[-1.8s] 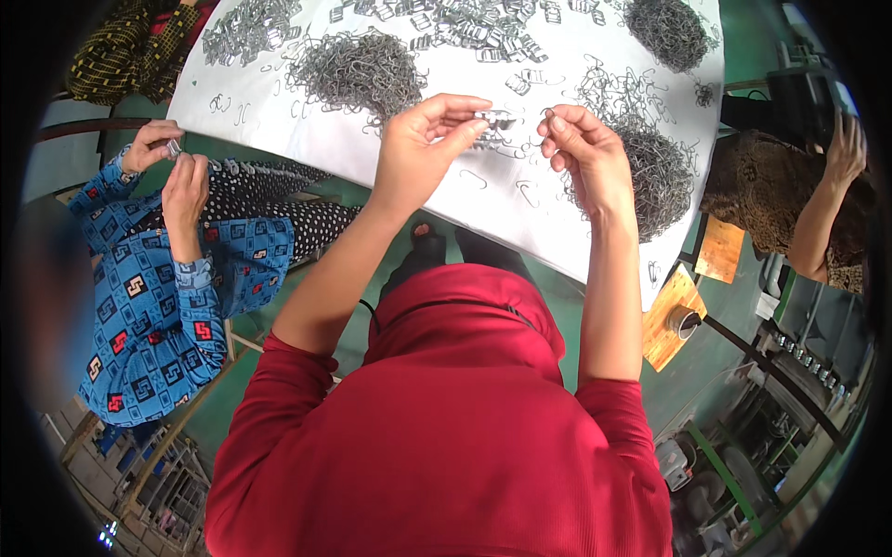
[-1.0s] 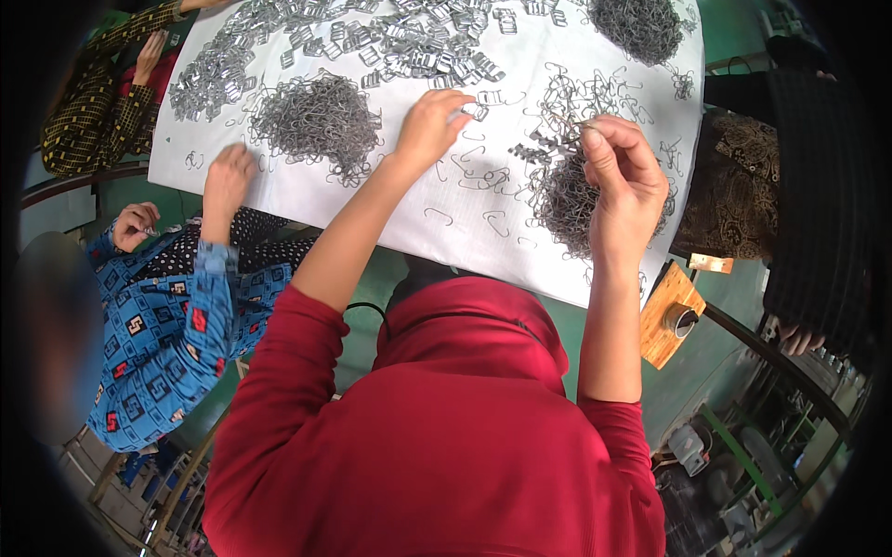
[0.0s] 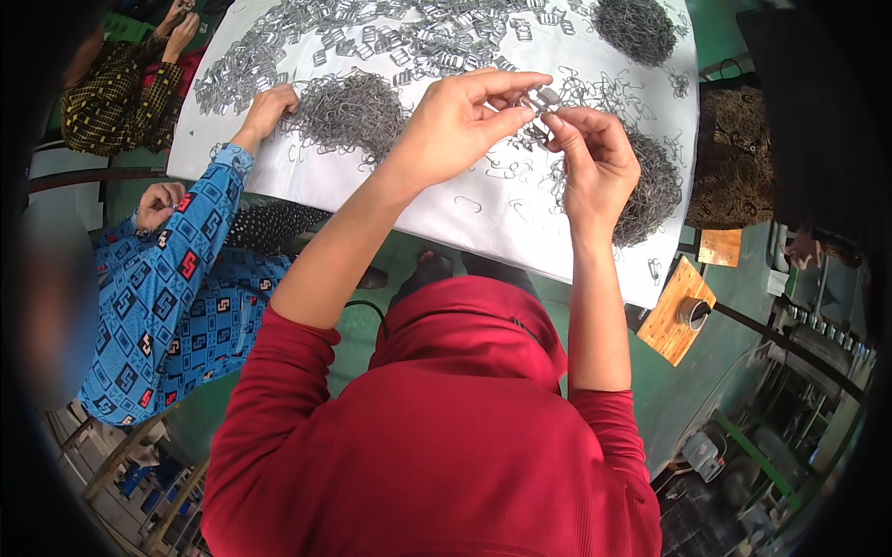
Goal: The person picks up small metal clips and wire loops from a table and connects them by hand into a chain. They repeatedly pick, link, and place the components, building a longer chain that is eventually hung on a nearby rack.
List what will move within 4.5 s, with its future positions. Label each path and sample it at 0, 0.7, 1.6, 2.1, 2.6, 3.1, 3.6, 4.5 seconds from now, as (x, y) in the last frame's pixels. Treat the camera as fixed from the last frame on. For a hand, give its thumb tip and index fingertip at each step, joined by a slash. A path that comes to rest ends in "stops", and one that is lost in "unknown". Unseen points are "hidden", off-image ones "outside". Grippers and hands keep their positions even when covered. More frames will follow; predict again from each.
chain of metal clips and wire hooks: (531, 134) (498, 108) (511, 105) (573, 74) (605, 77) (517, 49) (456, 40) (424, 14)
slotted metal clip: (544, 100) (517, 77) (531, 75) hidden hidden hidden hidden hidden
bent wire hook: hidden (521, 133) (552, 71) (614, 45) (630, 53) (543, 22) hidden hidden
slotted metal clip: hidden hidden hidden hidden (510, 60) (537, 6) (483, 0) outside
left hand: (532, 118)/(545, 81) (503, 84)/(516, 38) (516, 77)/(517, 63) (519, 44)/(520, 41) (506, 76)/(512, 70) (525, 7)/(518, 4) outside outside
right hand: (554, 120)/(559, 116) (518, 133)/(521, 128) (558, 73)/(557, 76) (610, 50)/(609, 48) (628, 56)/(629, 53) (542, 27)/(546, 30) (477, 16)/(484, 18) (464, 36)/(463, 40)

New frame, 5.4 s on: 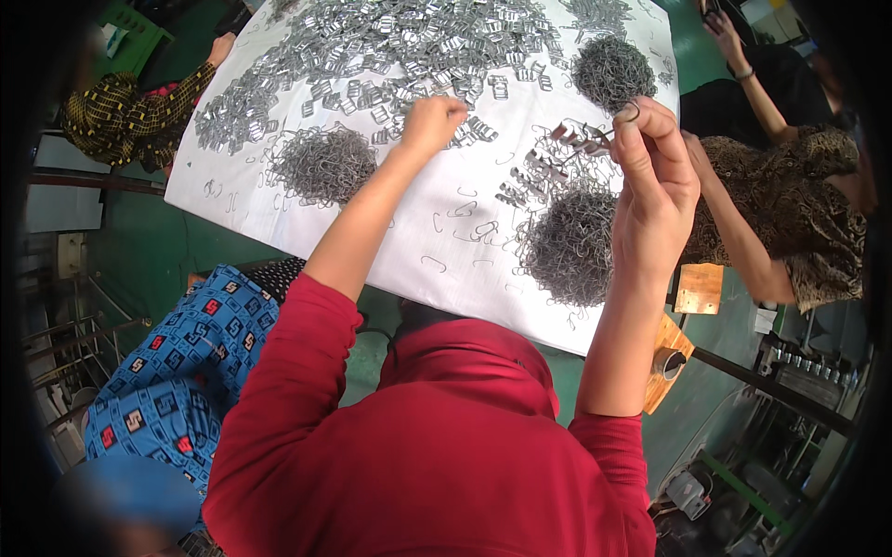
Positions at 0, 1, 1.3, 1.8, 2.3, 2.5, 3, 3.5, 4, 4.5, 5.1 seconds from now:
chain of metal clips and wire hooks: (546, 164) (496, 118) (450, 133) (380, 95) (369, 120) (377, 125) (412, 99) (555, 153) (552, 199) (436, 263) (322, 506)
bent wire hook: (627, 114) (534, 81) hidden hidden hidden hidden hidden hidden hidden hidden hidden
slotted metal clip: (464, 110) (533, 55) (506, 59) (409, 45) (399, 49) (408, 57) (464, 37) hidden hidden hidden hidden
bent wire hook: hidden hidden hidden (463, 192) (457, 174) (457, 131) outside (689, 96) (647, 137) hidden hidden
slotted metal clip: hidden hidden hidden hidden hidden hidden hidden (465, 108) (578, 65) (561, 115) (328, 502)
left hand: (469, 113)/(463, 107) (509, 59)/(514, 41) (477, 54)/(486, 35) (375, 46)/(378, 23) (372, 55)/(372, 34) (385, 60)/(388, 39) (441, 36)/(444, 17) (491, 127)/(485, 116) (559, 74)/(556, 47) (502, 133)/(531, 56) (270, 508)/(260, 466)
right hand: (616, 128)/(620, 120) (532, 84)/(537, 86) (494, 86)/(497, 89) (469, 196)/(471, 195) (461, 180)/(463, 176) (461, 130)/(461, 126) (483, 8)/(486, 8) (673, 106)/(679, 81) (646, 142)/(653, 134) (534, 185)/(545, 174) (451, 277)/(458, 273)

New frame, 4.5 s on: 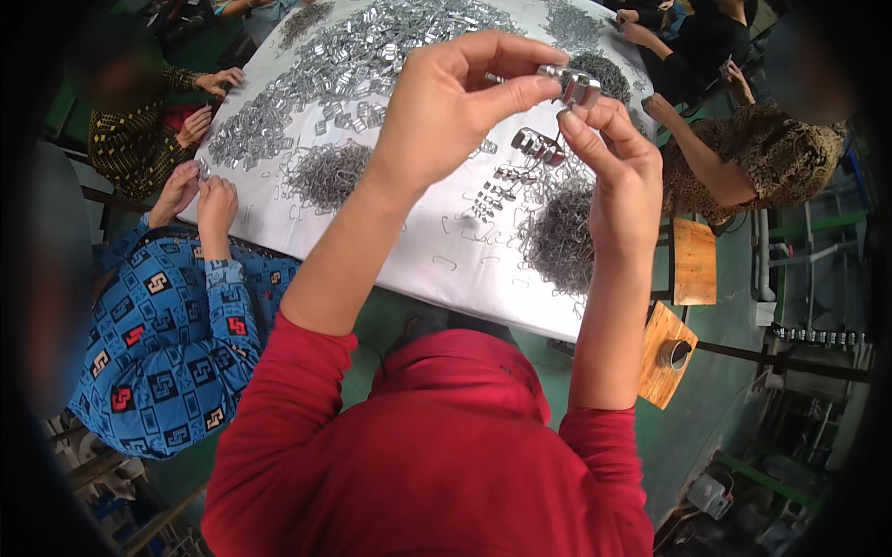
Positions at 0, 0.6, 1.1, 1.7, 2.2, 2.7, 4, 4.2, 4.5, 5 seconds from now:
chain of metal clips and wire hooks: (516, 170) (444, 375) (413, 357) (438, 361) (460, 356) (468, 366) (424, 406) (410, 389) (386, 367) (378, 349)
slotted metal clip: (571, 86) (456, 355) (412, 352) (440, 356) hidden hidden hidden hidden hidden hidden
bent wire hook: hidden hidden (442, 316) (452, 347) (473, 370) (472, 375) hidden hidden hidden hidden
slotted metal clip: hidden hidden hidden hidden hidden (455, 178) (420, 390) (407, 387) (378, 370) (354, 366)
slotted metal clip: hidden hidden hidden hidden hidden hidden hidden (505, 289) (505, 289) (520, 267)
left hand: (552, 91)/(558, 62) (388, 389)/(401, 311) (399, 362)/(402, 347) (427, 364)/(431, 350) (467, 184)/(463, 173) (460, 185)/(461, 169) (417, 404)/(414, 397) (401, 402)/(397, 397) (377, 376)/(371, 373) (352, 375)/(348, 367)
right hand: (562, 122)/(565, 120) (473, 268)/(479, 265) (449, 326)/(449, 322) (449, 358)/(452, 354) (470, 376)/(476, 370) (472, 378)/(479, 374) (429, 396)/(425, 390) (417, 386)/(407, 376) (495, 289)/(496, 284) (514, 267)/(518, 264)

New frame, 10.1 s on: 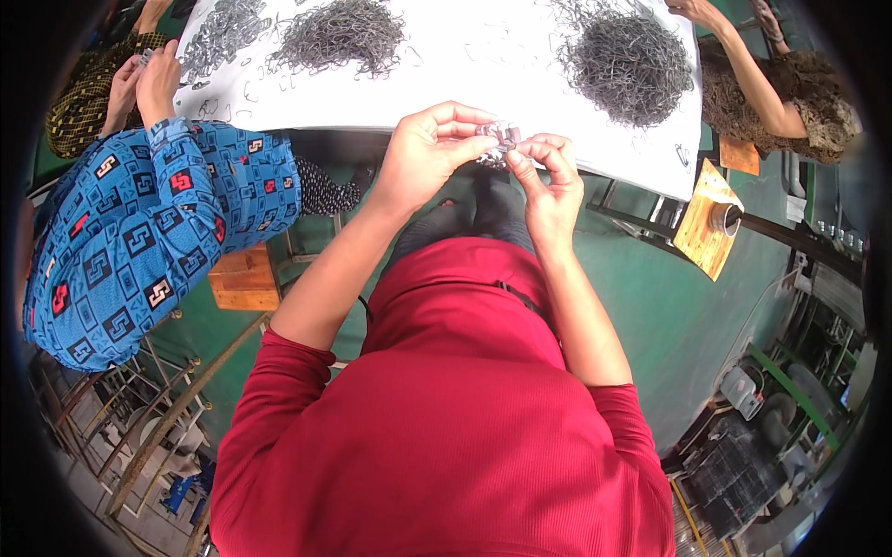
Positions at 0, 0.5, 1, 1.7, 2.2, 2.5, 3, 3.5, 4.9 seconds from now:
chain of metal clips and wire hooks: (492, 156) (472, 164) (465, 152) (476, 143) (469, 162) (468, 170) (461, 176) (471, 170) (506, 124)
slotted metal clip: (502, 135) (463, 158) hidden hidden hidden hidden hidden hidden hidden
bent wire hook: hidden hidden hidden hidden hidden hidden (521, 45) (528, 104) (537, 125)
left hand: (491, 143)/(494, 120) (461, 173)/(469, 154) (457, 179)/(465, 162) (467, 169)/(477, 152) (464, 187)/(471, 170) (459, 188)/(466, 170) (456, 195)/(459, 176) (458, 180)/(458, 160) (480, 80)/(483, 78)
right hand: (507, 158)/(514, 153) (501, 149)/(498, 138) (466, 87)/(473, 49) (523, 55)/(521, 36) (505, 68)/(502, 65) (540, 38)/(541, 38) (535, 52)/(529, 51) (533, 97)/(529, 97) (535, 133)/(537, 126)

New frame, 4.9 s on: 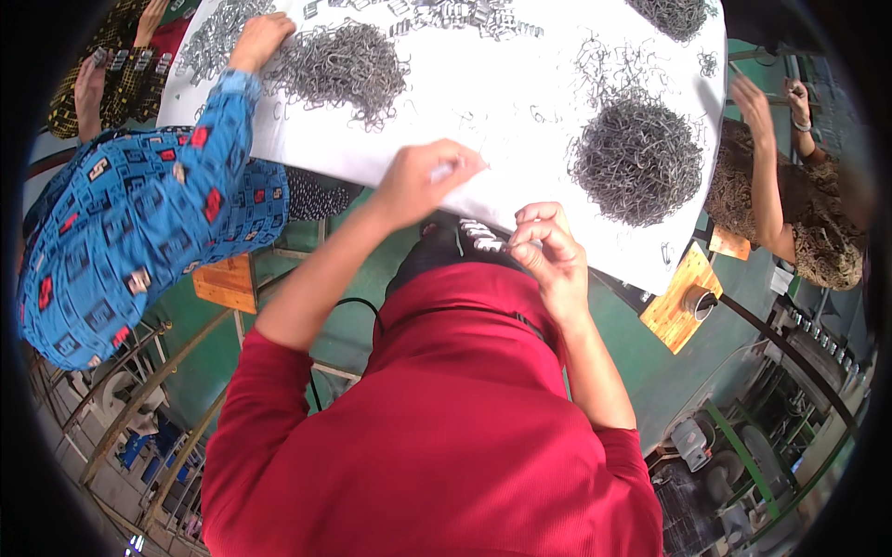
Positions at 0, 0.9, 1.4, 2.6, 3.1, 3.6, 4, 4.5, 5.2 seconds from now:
chain of metal clips and wire hooks: (482, 237) (490, 243) (461, 266) (458, 247) (453, 261) (443, 270) (443, 260) (458, 255) (490, 239)
slotted metal clip: hidden (504, 182) (477, 243) (458, 245) (453, 261) (443, 269) (443, 259) (457, 253) hidden
small tangle of wire hooks: hidden hidden hidden (526, 141) (535, 118) hidden hidden hidden hidden
bent wire hook: hidden hidden hidden hidden hidden (535, 87) (467, 243) (471, 244) (495, 256)
left hand: (471, 169)/(476, 164) (492, 189)/(503, 170) (459, 254)/(470, 230) (448, 253)/(456, 236) (441, 269)/(447, 251) (431, 276)/(435, 259) (431, 266)/(436, 249) (447, 260)/(453, 244) (479, 9)/(474, 4)
right hand: (508, 251)/(513, 244) (501, 253)/(506, 248) (475, 265)/(480, 257) (537, 129)/(529, 135) (543, 118)/(543, 113) (533, 94)/(539, 89) (470, 245)/(471, 239) (469, 254)/(470, 246) (495, 267)/(498, 259)

